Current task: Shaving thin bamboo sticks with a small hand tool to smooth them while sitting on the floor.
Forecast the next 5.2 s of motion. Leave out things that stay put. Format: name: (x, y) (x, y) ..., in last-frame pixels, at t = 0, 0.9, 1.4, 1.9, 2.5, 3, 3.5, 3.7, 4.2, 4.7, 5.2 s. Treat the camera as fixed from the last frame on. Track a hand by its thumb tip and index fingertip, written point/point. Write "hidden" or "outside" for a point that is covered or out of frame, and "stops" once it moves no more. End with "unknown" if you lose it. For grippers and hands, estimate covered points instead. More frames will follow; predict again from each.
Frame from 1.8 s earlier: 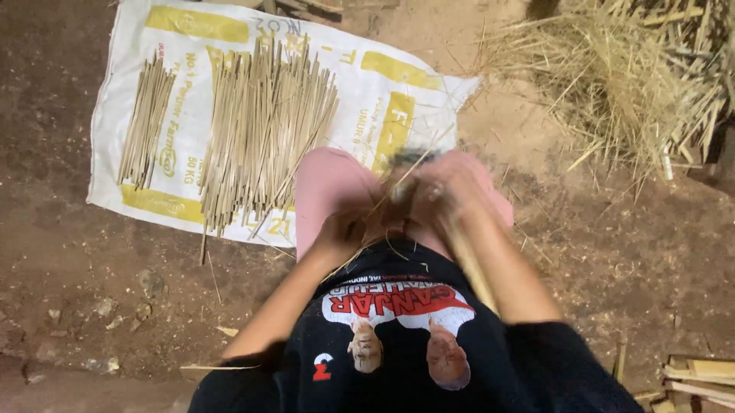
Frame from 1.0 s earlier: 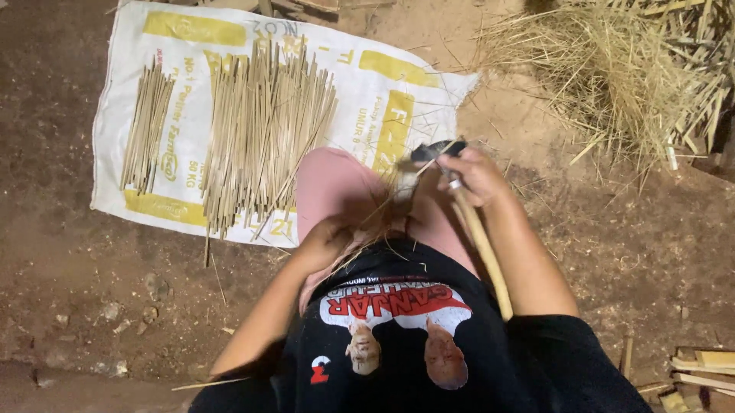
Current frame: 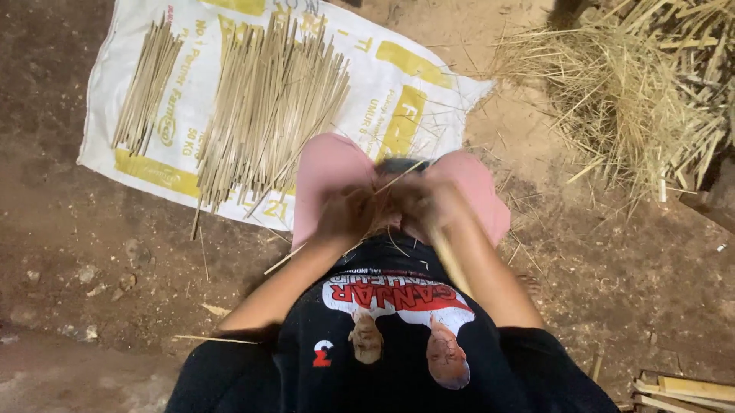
wooden-handled shaving knife with black padded head: (440, 237) (422, 238) (512, 227) (445, 212) (442, 238) (468, 229) (522, 207) (468, 223) (451, 229) (474, 222) (455, 198)
thin bamboo stick: (362, 201) (338, 218) (360, 201) (388, 180) (374, 191) (386, 186) (406, 176) (386, 177) (369, 191) (366, 197) (294, 197)
left hand: (379, 200)/(372, 206) (376, 192)/(368, 201) (354, 184)/(349, 193) (387, 186)/(410, 177) (370, 200)/(372, 200) (364, 208)/(361, 206) (348, 214)/(345, 214) (364, 197)/(364, 194) (334, 210)/(335, 209) (307, 235)/(309, 235) (260, 228)/(261, 227)
right hand: (417, 171)/(431, 179) (382, 184)/(390, 187) (517, 152)/(512, 156) (442, 142)/(429, 150) (407, 171)/(421, 191) (445, 151)/(451, 155) (511, 116)/(519, 129) (444, 147)/(442, 153) (417, 165)/(419, 167) (454, 155)/(457, 156) (433, 125)/(437, 128)

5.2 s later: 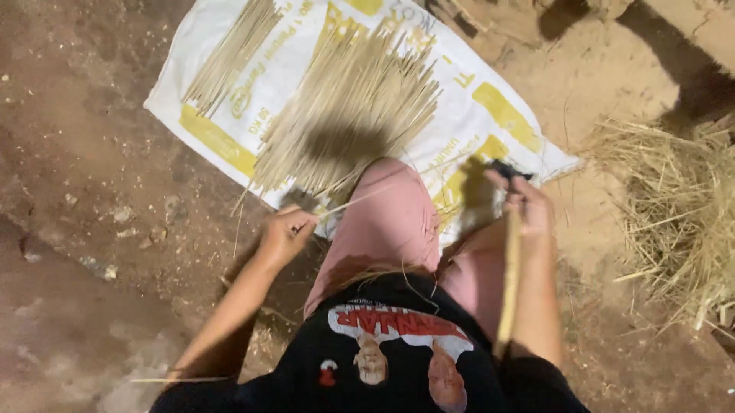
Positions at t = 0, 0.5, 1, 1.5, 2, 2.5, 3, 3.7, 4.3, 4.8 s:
wooden-handled shaving knife with black padded head: (512, 255) (410, 169) (393, 147) (461, 236) (465, 253) (461, 265) (462, 277) (473, 304) (468, 304) (494, 304)
thin bamboo stick: (359, 200) (301, 139) (252, 90) hidden hidden hidden hidden hidden hidden hidden
thin bamboo stick: hidden hidden hidden hidden hidden hidden hidden (333, 138) (321, 137) (460, 223)
left hand: (317, 219)/(319, 218) (260, 180)/(262, 176) (229, 137)/(230, 135) (252, 106)/(242, 98) (332, 59)/(325, 55) (332, 31)/(334, 28) (339, 126)/(324, 130) (347, 159)/(346, 156) (322, 159)/(327, 164) (387, 231)/(380, 230)
right hand: (517, 176)/(520, 181) (377, 95)/(383, 92) (356, 73)/(357, 71) (449, 181)/(444, 180) (462, 211)/(458, 212) (462, 214)/(458, 214) (466, 226)/(470, 236) (478, 253)/(479, 255) (465, 243)/(471, 251) (499, 231)/(504, 237)

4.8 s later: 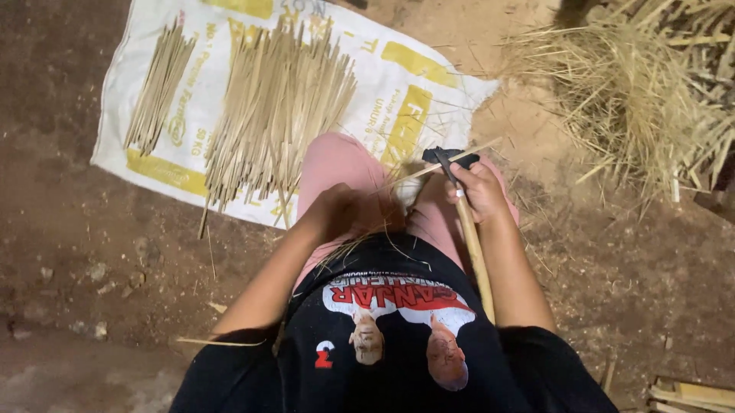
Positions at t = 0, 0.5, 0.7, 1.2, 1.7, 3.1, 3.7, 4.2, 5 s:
wooden-handled shaving knife with black padded head: (470, 232) (475, 240) (534, 221) (512, 229) (489, 233) (463, 251) (511, 230) (480, 249) (549, 221)
thin bamboo stick: (419, 173) (419, 178) (420, 171) (430, 178) (427, 175) (421, 174) (431, 178) (427, 182) (441, 178)
left hand: (359, 201)/(353, 203) (365, 196)/(369, 199) (365, 205)/(365, 206) (381, 205)/(385, 207) (393, 199)/(393, 203) (396, 197)/(389, 206) (382, 207)/(387, 208) (395, 205)/(395, 210) (384, 216)/(390, 224)
right hand: (453, 168)/(459, 172) (452, 162)/(465, 168) (539, 131)/(546, 140) (497, 139)/(504, 149) (471, 154)/(482, 165) (430, 174)/(430, 180) (498, 148)/(510, 158) (450, 170)/(461, 198) (553, 137)/(556, 144)

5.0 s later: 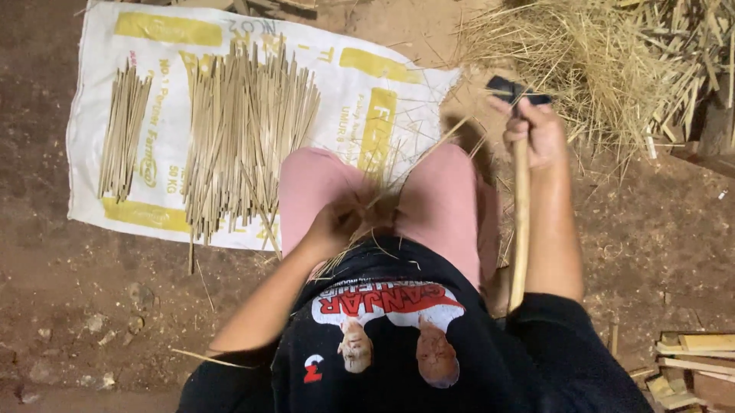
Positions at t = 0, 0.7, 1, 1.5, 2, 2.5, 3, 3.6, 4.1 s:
wooden-handled shaving knife with black padded head: (521, 193) (445, 248) (502, 210) (486, 223) (467, 228) (443, 246) (427, 246) (439, 236) (485, 221)
thin bamboo stick: (407, 172) (389, 192) (407, 185) (400, 192) (390, 191) (381, 192) (368, 196) (370, 196) (362, 203)
left hand: (358, 220)/(367, 227) (372, 212)/(376, 230) (359, 224)/(366, 232) (367, 219)/(374, 214) (367, 215)/(368, 212) (371, 209)/(366, 213) (363, 207)/(359, 211) (381, 200)/(383, 196) (358, 195)/(360, 196)
right hand: (508, 108)/(513, 115) (422, 177)/(420, 180) (478, 126)/(484, 136) (452, 145)/(465, 152) (426, 160)/(438, 159) (394, 180)/(402, 195) (376, 184)/(382, 191) (398, 172)/(399, 178) (471, 144)/(470, 150)

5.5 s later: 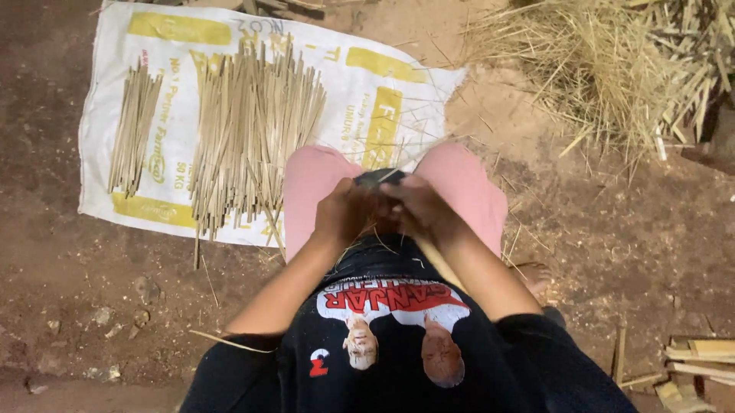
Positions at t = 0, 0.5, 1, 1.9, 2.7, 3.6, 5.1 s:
wooden-handled shaving knife with black padded head: (420, 240) (423, 234) (433, 241) (450, 228) (486, 203) (479, 207) (450, 222)
thin bamboo stick: (365, 196) (367, 194) (370, 195) (379, 185) (401, 175) (401, 182) (372, 189)
left hand: (362, 203)/(359, 202) (366, 205)/(361, 204) (364, 203)/(364, 211) (361, 209)/(365, 210) (360, 213)/(367, 216) (361, 217)/(379, 210) (368, 203)/(367, 207)
right hand: (378, 173)/(394, 195) (379, 178)/(379, 191) (401, 170)/(408, 165) (416, 149)/(429, 158) (458, 126)/(469, 134) (450, 128)/(463, 139) (411, 145)/(428, 171)

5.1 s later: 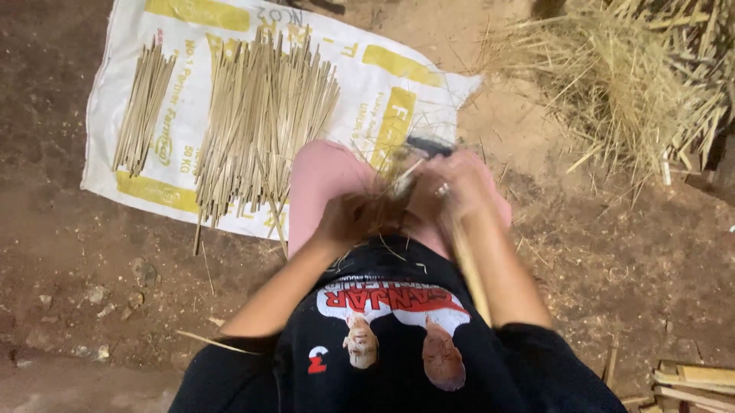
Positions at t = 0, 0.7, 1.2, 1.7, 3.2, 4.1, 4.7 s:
wooden-handled shaving knife with black padded head: (458, 233) (471, 227) (461, 230) (453, 225) (485, 219) (464, 221) (409, 236)
thin bamboo stick: (381, 193) (342, 226) (340, 216) (390, 187) (380, 194) (355, 198) (346, 198)
left hand: (376, 206)/(374, 211) (369, 206)/(362, 210) (368, 205)/(361, 211) (404, 188)/(420, 190) (342, 222)/(339, 221) (316, 228)/(318, 227) (337, 212)/(338, 212)
right hand: (427, 153)/(441, 181) (436, 154)/(447, 168) (440, 158)/(448, 166) (463, 143)/(444, 164) (459, 145)/(470, 153) (431, 156)/(437, 160) (370, 188)/(363, 189)

